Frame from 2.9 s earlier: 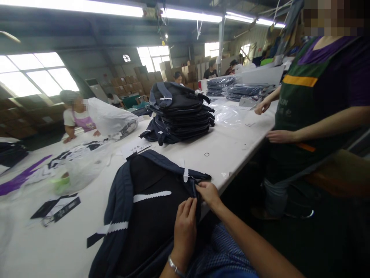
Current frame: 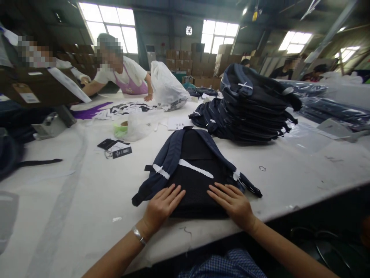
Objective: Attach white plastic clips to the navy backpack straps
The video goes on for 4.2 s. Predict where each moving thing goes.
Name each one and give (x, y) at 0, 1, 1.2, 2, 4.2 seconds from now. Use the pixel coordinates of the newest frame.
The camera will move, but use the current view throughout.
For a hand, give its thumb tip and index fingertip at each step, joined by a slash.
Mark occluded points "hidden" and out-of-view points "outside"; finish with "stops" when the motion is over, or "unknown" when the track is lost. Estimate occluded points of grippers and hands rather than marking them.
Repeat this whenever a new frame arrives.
navy backpack with white strap tabs: (194, 171) (196, 180) (194, 183) (188, 179) (194, 179)
left hand: (175, 200)/(186, 193) (162, 210)/(148, 196) (167, 204)/(149, 189) (150, 201)/(156, 196) unknown
right hand: (222, 199)/(209, 194) (196, 198)/(193, 183) (197, 197)/(195, 183) (198, 205)/(190, 195) (225, 196)/(217, 186)

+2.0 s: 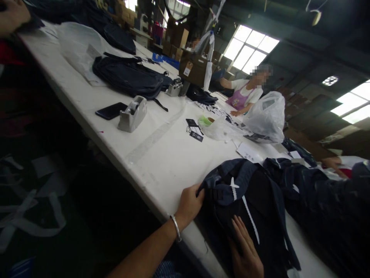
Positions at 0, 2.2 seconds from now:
right hand: (231, 240)/(233, 224) (267, 273)/(265, 253)

